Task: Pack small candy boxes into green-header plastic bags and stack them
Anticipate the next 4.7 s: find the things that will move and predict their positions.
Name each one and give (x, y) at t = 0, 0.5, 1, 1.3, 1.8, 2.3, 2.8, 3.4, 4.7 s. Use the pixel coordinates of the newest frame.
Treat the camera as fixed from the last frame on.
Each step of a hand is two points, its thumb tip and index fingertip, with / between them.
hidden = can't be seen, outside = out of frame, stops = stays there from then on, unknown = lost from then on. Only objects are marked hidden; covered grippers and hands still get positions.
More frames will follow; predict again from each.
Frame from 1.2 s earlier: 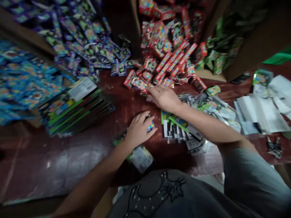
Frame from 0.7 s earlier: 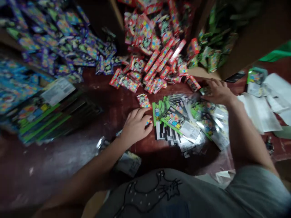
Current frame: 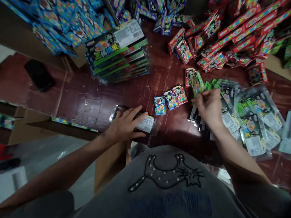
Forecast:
green-header plastic bag: (135, 121) (129, 118) (130, 119) (130, 119) (133, 120) (134, 121) (136, 119) (142, 118) (143, 114)
blue candy box: (160, 105) (160, 105) (160, 105) (160, 105) (153, 99) (155, 116) hidden hidden hidden
purple candy box: (170, 100) (170, 100) (170, 100) (162, 100) (160, 102) (158, 116) (159, 115) hidden hidden
red candy box: (180, 95) (176, 100) (177, 98) hidden hidden hidden (168, 112) (163, 114) hidden
green candy box: (197, 85) (184, 91) (181, 99) (181, 99) (181, 99) (181, 99) hidden hidden (165, 110)
left hand: (143, 133)/(147, 114) (177, 108)/(176, 88) (148, 125)/(153, 100) (133, 128)/(137, 111) (139, 130)/(135, 110) (140, 130)/(138, 111) (143, 128)/(144, 109) (150, 128)/(147, 107) (153, 124)/(151, 103)
right hand: (196, 92)/(203, 90) (178, 92)/(189, 87) (190, 92)/(198, 77) (166, 114)/(159, 98) (153, 114)/(147, 91) (157, 127)/(145, 107) (161, 121)/(151, 109) (164, 122)/(155, 106) (166, 119)/(162, 101)

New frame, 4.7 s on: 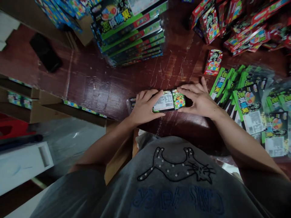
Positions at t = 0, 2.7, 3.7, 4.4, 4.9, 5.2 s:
green-header plastic bag: (154, 102) (151, 107) (142, 109) (102, 90) stops
green-header plastic bag: hidden hidden hidden (254, 101) (184, 112) (169, 108)
stack of filled candy bags: (131, 31) (102, 49) (56, 77) stops
right hand: (178, 109)/(176, 88) outside/(107, 25) (155, 109)/(139, 108) (253, 106)/(265, 106) (194, 105)/(193, 88) (174, 102)/(172, 86)

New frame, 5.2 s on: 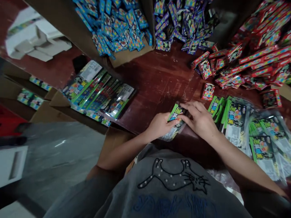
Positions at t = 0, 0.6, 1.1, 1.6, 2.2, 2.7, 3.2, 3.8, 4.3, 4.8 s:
green-header plastic bag: (174, 121) (167, 117) (164, 119) (165, 122) (164, 105) stops
red candy box: (208, 91) (208, 91) (208, 91) (208, 91) (208, 91) (209, 90) (210, 89) (202, 94) (201, 94) (194, 99)
blue candy box: hidden hidden hidden hidden hidden (135, 43) (156, 65) (180, 92) (180, 86) (179, 89)
purple candy box: hidden hidden hidden hidden hidden (163, 62) (186, 91) (186, 91) (185, 97) (184, 102)
green candy box: hidden hidden hidden hidden hidden hidden hidden hidden outside (282, 86)
left hand: (179, 120)/(176, 122) (169, 116)/(168, 118) (167, 114)/(166, 115) (167, 124)/(166, 121) (149, 53)/(135, 39) (146, 59)/(147, 47) unknown
right hand: (179, 116)/(178, 104) (169, 113)/(171, 105) (165, 111)/(168, 104) (173, 113)/(171, 110) (168, 88)/(174, 87) (169, 64)/(165, 57) (203, 95)/(203, 80) (203, 104)/(202, 92) outside unknown

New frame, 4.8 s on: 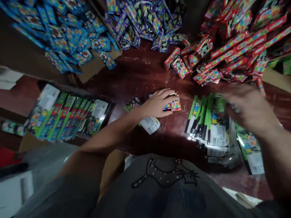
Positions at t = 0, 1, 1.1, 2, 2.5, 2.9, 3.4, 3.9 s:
green-header plastic bag: (143, 117) (136, 135) (133, 135) (136, 133) (140, 131) (141, 131) (141, 130) (144, 130)
red candy box: (175, 103) hidden hidden hidden (163, 125) (160, 127) stops
blue candy box: (156, 96) (154, 105) (155, 105) (152, 128) hidden hidden hidden hidden
purple candy box: (167, 107) (166, 103) (167, 103) (162, 125) (159, 128) hidden hidden hidden
green candy box: (263, 76) (183, 103) (183, 103) (183, 103) (183, 103) (172, 124) (173, 121) (173, 119)
left hand: (171, 111)/(179, 97) (146, 144)/(144, 124) (144, 142)/(137, 123) (148, 144)/(141, 121) (151, 141)/(144, 121) (152, 142)/(146, 120) (153, 140)/(147, 120) (155, 140)/(150, 120)

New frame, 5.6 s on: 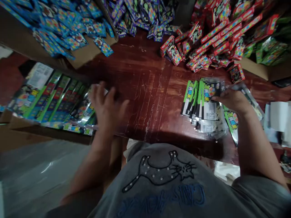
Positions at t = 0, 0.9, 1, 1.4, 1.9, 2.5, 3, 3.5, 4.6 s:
green-header plastic bag: (211, 100) (155, 115) (154, 118) (147, 112) stops
blue candy box: (104, 47) (104, 47) (104, 47) (104, 47) (104, 47) (125, 57) (165, 90) hidden hidden
purple candy box: hidden hidden hidden hidden hidden (136, 40) (173, 89) (170, 94) hidden
red candy box: (236, 73) (236, 73) (236, 73) (236, 73) (236, 73) hidden hidden hidden (178, 89)
left hand: (130, 103)/(119, 89) (158, 114)/(161, 113) (157, 115)/(159, 115) (149, 112)/(150, 108) (127, 86)/(105, 70) (126, 63)/(116, 48) (170, 100)/(174, 74) (173, 105)/(179, 91) (176, 100)/(181, 75)
right hand: (213, 98)/(227, 99) (156, 109)/(160, 101) (156, 109)/(162, 106) (153, 104)/(154, 97) (145, 99)/(151, 94) (138, 31)/(135, 28) (205, 70)/(207, 77) (226, 83)/(226, 82) unknown

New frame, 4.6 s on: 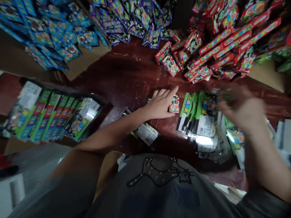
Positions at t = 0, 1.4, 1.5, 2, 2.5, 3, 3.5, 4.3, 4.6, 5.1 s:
green-header plastic bag: (142, 129) (131, 143) (129, 142) (129, 140) (123, 133) (124, 132) (123, 134) (126, 136) (127, 135) (129, 132)
blue candy box: hidden (145, 111) (140, 115) (142, 112) (142, 112) (142, 120) (140, 117) (141, 131) hidden hidden
purple candy box: hidden hidden hidden (150, 112) (151, 112) (150, 121) (148, 120) (149, 130) (144, 132) hidden
red candy box: (174, 104) (165, 106) stops
left hand: (173, 114)/(178, 88) (142, 153)/(135, 131) (141, 150)/(132, 129) (140, 148)/(130, 130) (133, 142)/(119, 123) (134, 140)/(120, 118) (131, 144)/(121, 119) (135, 145)/(130, 122) (135, 145)/(132, 122) (138, 140)/(132, 119)

